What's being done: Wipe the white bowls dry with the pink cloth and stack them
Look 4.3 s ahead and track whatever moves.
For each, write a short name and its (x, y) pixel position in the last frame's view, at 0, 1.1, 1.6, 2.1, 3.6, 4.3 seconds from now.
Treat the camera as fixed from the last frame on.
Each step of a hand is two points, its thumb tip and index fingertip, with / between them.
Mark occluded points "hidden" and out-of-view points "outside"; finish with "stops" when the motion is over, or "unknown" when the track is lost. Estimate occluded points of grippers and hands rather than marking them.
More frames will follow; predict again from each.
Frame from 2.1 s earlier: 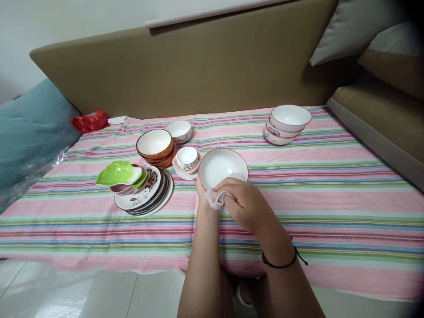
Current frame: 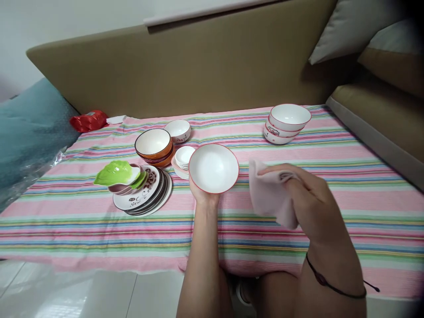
white bowl with red rim: (213, 169) hidden hidden (222, 170) (236, 167) (235, 173)
pink cloth: (272, 193) (225, 174) (236, 177) (250, 180) (277, 169) (256, 163)
right hand: (278, 175)/(263, 179) (227, 177)/(221, 163) unknown

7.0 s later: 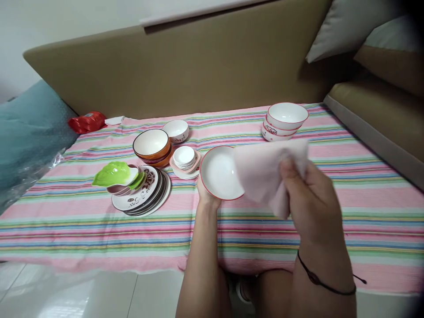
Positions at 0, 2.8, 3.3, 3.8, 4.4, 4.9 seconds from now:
white bowl with red rim: (223, 173) hidden hidden (231, 172) (238, 178) (231, 177)
pink cloth: (268, 173) (220, 183) (214, 189) (243, 200) (278, 164) (250, 164)
right hand: (281, 162)/(269, 170) (221, 188)/(211, 179) (217, 194)/(202, 192) (248, 204)/(236, 214) (286, 165)/(279, 166) (254, 176)/(241, 160)

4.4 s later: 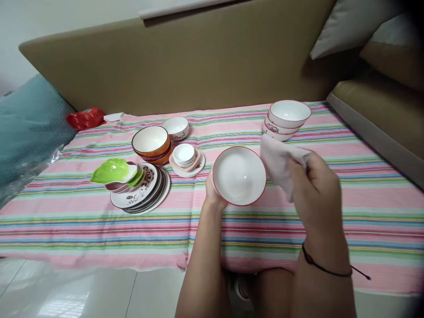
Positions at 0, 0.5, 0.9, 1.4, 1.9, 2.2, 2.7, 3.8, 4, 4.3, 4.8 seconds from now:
white bowl with red rim: (239, 176) (232, 175) (230, 172) (241, 182) (241, 177) (230, 170) (245, 175) (226, 162) (231, 171) stops
pink cloth: (281, 163) (251, 162) (253, 169) (258, 167) (255, 159) (243, 167) (276, 158) (288, 149) (293, 143) (245, 149) (239, 152)
left hand: (213, 162)/(229, 160) (214, 163)/(231, 159) (211, 162)/(225, 157) (224, 166)/(234, 167) (222, 162)/(234, 162) (213, 161)/(223, 154) (224, 166)/(233, 162) (207, 153)/(215, 144) (212, 162)/(222, 155) (212, 159)/(223, 155) (215, 159)/(222, 150)
right hand: (289, 163)/(282, 164) (256, 174)/(242, 158) (255, 179)/(242, 175) (263, 177)/(247, 169) (263, 169)/(252, 154) (257, 174)/(240, 161) (284, 159)/(278, 157) (301, 127)/(297, 132) (290, 139)/(294, 135) (257, 156)/(245, 137) (244, 170)/(226, 143)

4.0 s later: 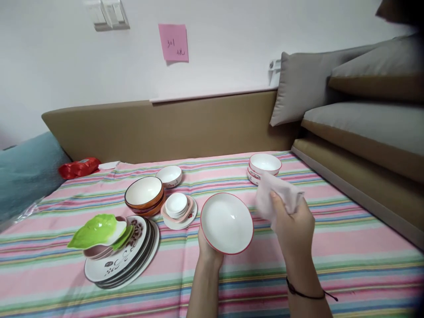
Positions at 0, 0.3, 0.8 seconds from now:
pink cloth: (275, 197) (236, 204) (232, 205)
right hand: (271, 195)/(274, 189) (247, 210)/(235, 193) (238, 223)/(219, 197)

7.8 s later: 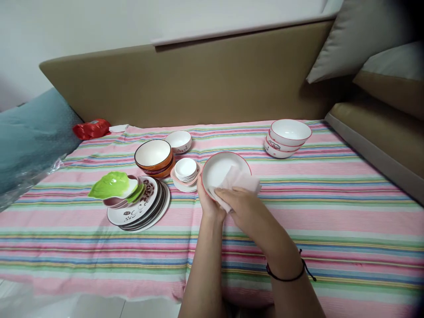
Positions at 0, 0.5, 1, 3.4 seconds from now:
white bowl with red rim: (225, 177) (237, 177) (250, 176) hidden
pink cloth: (237, 185) (221, 187) (254, 181) (219, 188)
right hand: (230, 206)/(211, 196) (205, 203)/(208, 180) (237, 176)/(233, 190) (206, 197)/(206, 175)

